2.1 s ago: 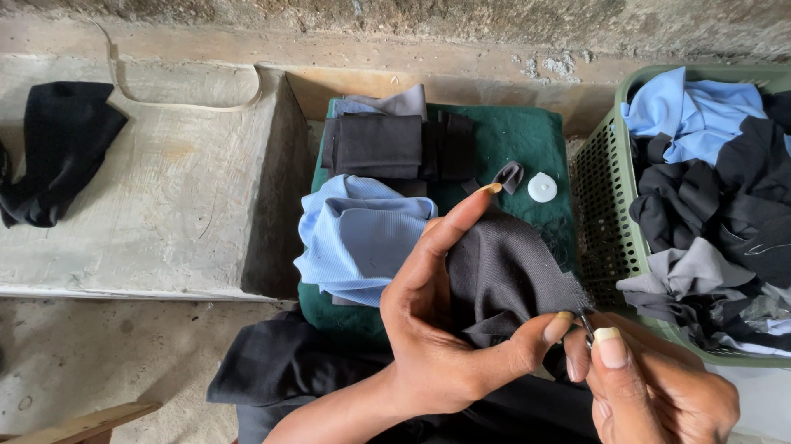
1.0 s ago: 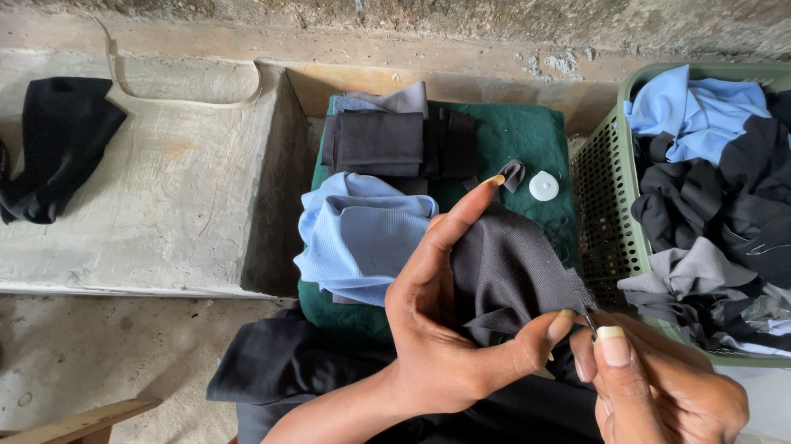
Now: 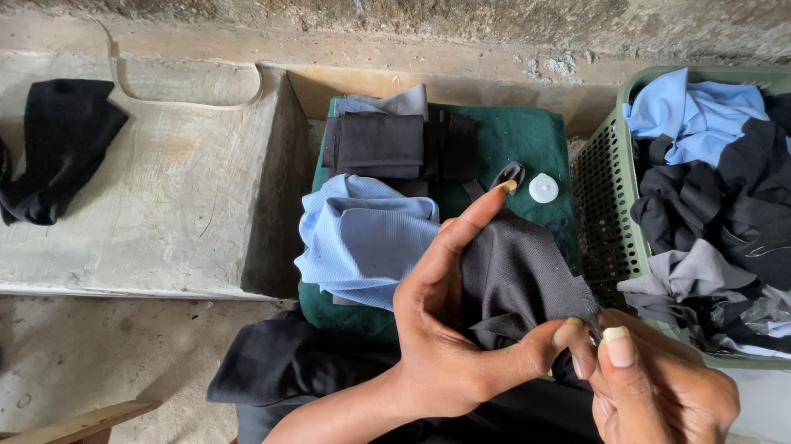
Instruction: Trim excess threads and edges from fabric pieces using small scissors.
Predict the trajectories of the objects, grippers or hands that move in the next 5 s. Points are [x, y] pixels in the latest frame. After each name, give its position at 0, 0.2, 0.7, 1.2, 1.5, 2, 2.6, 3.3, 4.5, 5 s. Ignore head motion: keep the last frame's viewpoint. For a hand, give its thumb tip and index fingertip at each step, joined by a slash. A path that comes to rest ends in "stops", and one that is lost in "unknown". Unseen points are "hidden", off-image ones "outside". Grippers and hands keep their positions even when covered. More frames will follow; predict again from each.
small metal thread snips: [596, 335] [598, 336] [598, 335] [597, 331] [595, 326] [595, 325] [594, 328] [589, 324] stops
right hand: [611, 329]/[598, 401] [610, 327]/[602, 404] [611, 325]/[595, 400] [614, 326]/[603, 405] [609, 326]/[595, 386] [615, 326]/[592, 392] [610, 330]/[596, 399] [608, 325]/[574, 361] stops

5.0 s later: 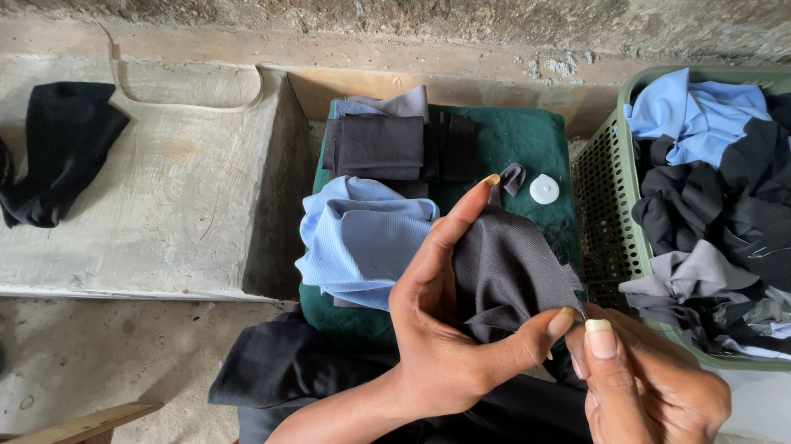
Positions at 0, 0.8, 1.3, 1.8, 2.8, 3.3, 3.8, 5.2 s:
dark gray fabric piece: [510, 274] [514, 276] [510, 270] [528, 274] [528, 280] [524, 276] stops
small metal thread snips: [585, 317] [586, 318] [607, 323] [648, 327] [611, 314] [595, 321] stops
left hand: [561, 317]/[483, 189] [566, 320]/[490, 188] [563, 319]/[481, 184] [572, 307]/[533, 225] [570, 308]/[547, 234] [568, 310]/[534, 226] stops
right hand: [596, 317]/[572, 356] [597, 321]/[567, 319] [623, 321]/[580, 332] [599, 301]/[588, 327] [636, 306]/[591, 331] [617, 314]/[577, 348] [615, 309]/[590, 362] [614, 307]/[593, 364]

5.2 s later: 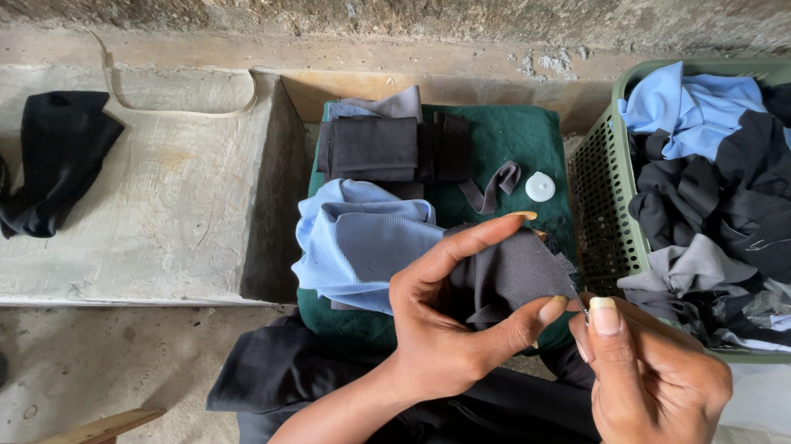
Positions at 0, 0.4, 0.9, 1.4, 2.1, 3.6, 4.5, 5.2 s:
dark gray fabric piece: [510, 274] [508, 273] [513, 278] [515, 282] [516, 282] [522, 286] [523, 289] [530, 296]
left hand: [553, 307]/[518, 225] [551, 304]/[513, 222] [555, 313]/[522, 226] [558, 316]/[528, 228] [557, 317]/[527, 229] [565, 323]/[538, 233] [568, 329]/[540, 236] [573, 332]/[552, 240]
right hand: [605, 302]/[585, 360] [607, 303]/[573, 313] [607, 302]/[583, 366] [606, 301]/[604, 380] [607, 301]/[597, 377] [608, 299]/[592, 370] [610, 301]/[597, 370] [613, 301]/[607, 375]

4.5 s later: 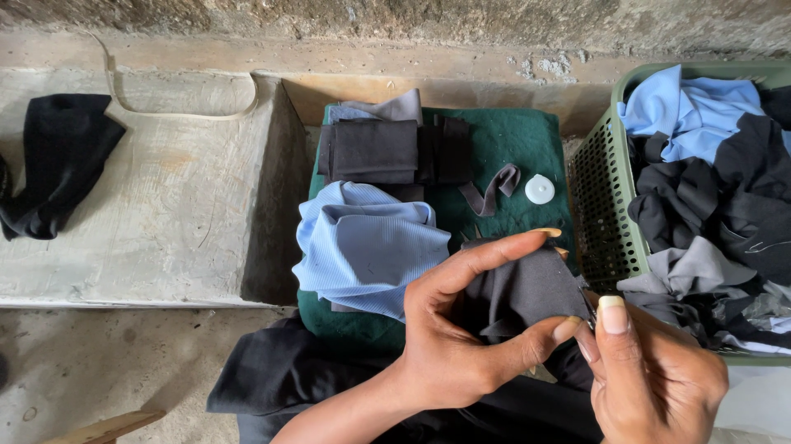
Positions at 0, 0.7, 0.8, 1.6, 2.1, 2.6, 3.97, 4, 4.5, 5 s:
small metal thread snips: [592, 317] [595, 315] [595, 315] [619, 321] [687, 306] [691, 307] [648, 320] [648, 320] [639, 331] [602, 313]
left hand: [569, 330]/[541, 238] [574, 333]/[552, 242] [575, 334]/[550, 242] [569, 322]/[552, 243] [578, 325]/[557, 245] [574, 320]/[550, 237] [579, 326]/[562, 223] [579, 328]/[561, 219] [560, 309]/[566, 249] [561, 320]/[550, 260]
right hand: [611, 303]/[598, 372] [613, 303]/[608, 377] [612, 300]/[605, 372] [578, 320]/[586, 290] [639, 272]/[623, 273] [634, 274]/[627, 266] [582, 290]/[580, 306] [583, 290]/[581, 307] [577, 304]/[581, 314] [624, 320]/[588, 291]

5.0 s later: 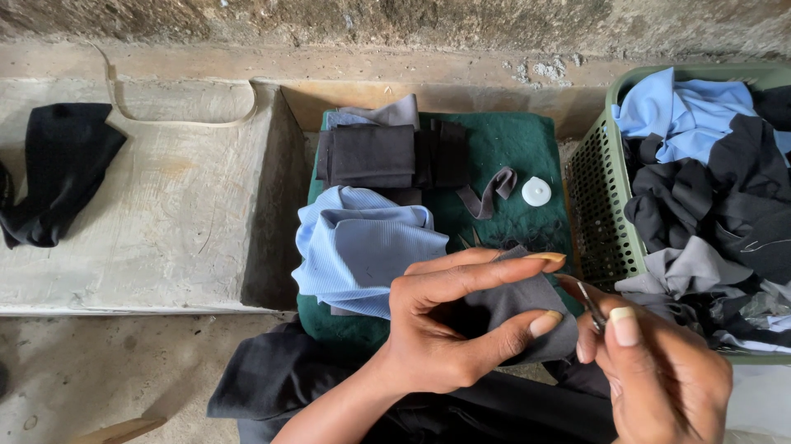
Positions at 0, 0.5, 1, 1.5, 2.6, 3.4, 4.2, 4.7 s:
small metal thread snips: [595, 311] [580, 310] [580, 308] stops
left hand: [551, 318]/[540, 259] [557, 320]/[551, 259] [553, 315]/[547, 250] [552, 312]/[548, 250] [555, 317]/[554, 258] stops
right hand: [615, 318]/[581, 290] [603, 313]/[581, 364] [595, 304]/[585, 367] [596, 303]/[595, 381] [592, 304]/[586, 363] [598, 303]/[588, 366] [589, 303]/[597, 372] [596, 305]/[598, 371]

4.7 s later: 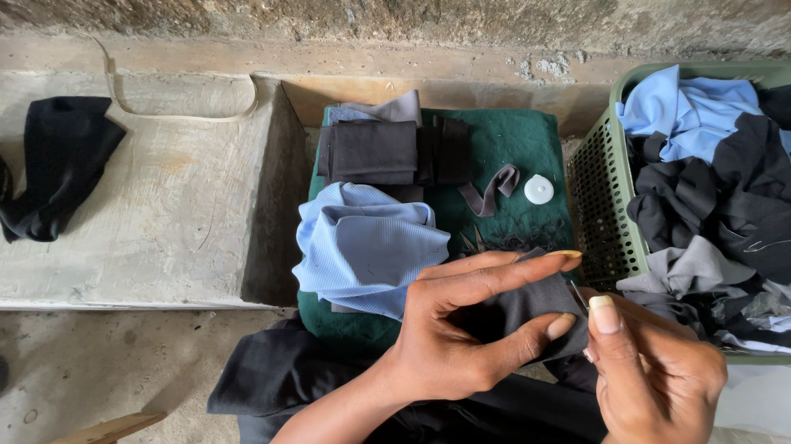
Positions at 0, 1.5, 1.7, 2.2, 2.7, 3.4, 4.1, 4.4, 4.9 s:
dark gray fabric piece: [523, 306] [527, 311] [526, 308] [523, 300] [532, 311] [550, 338] stops
small metal thread snips: [582, 302] [580, 296] [594, 302] [623, 324] [643, 337] [593, 308] [582, 308] stops
left hand: [564, 321]/[562, 257] [571, 325]/[571, 261] [571, 323]/[569, 260] [559, 315]/[565, 244] [532, 282]/[520, 203] [549, 302]/[532, 231] stops
right hand: [601, 305]/[602, 371] [601, 298]/[604, 373] [613, 303]/[613, 380] [582, 312]/[581, 319] [598, 314]/[588, 321] [613, 307]/[573, 292] [597, 299]/[569, 343] [594, 299]/[557, 314] [597, 298]/[566, 324]

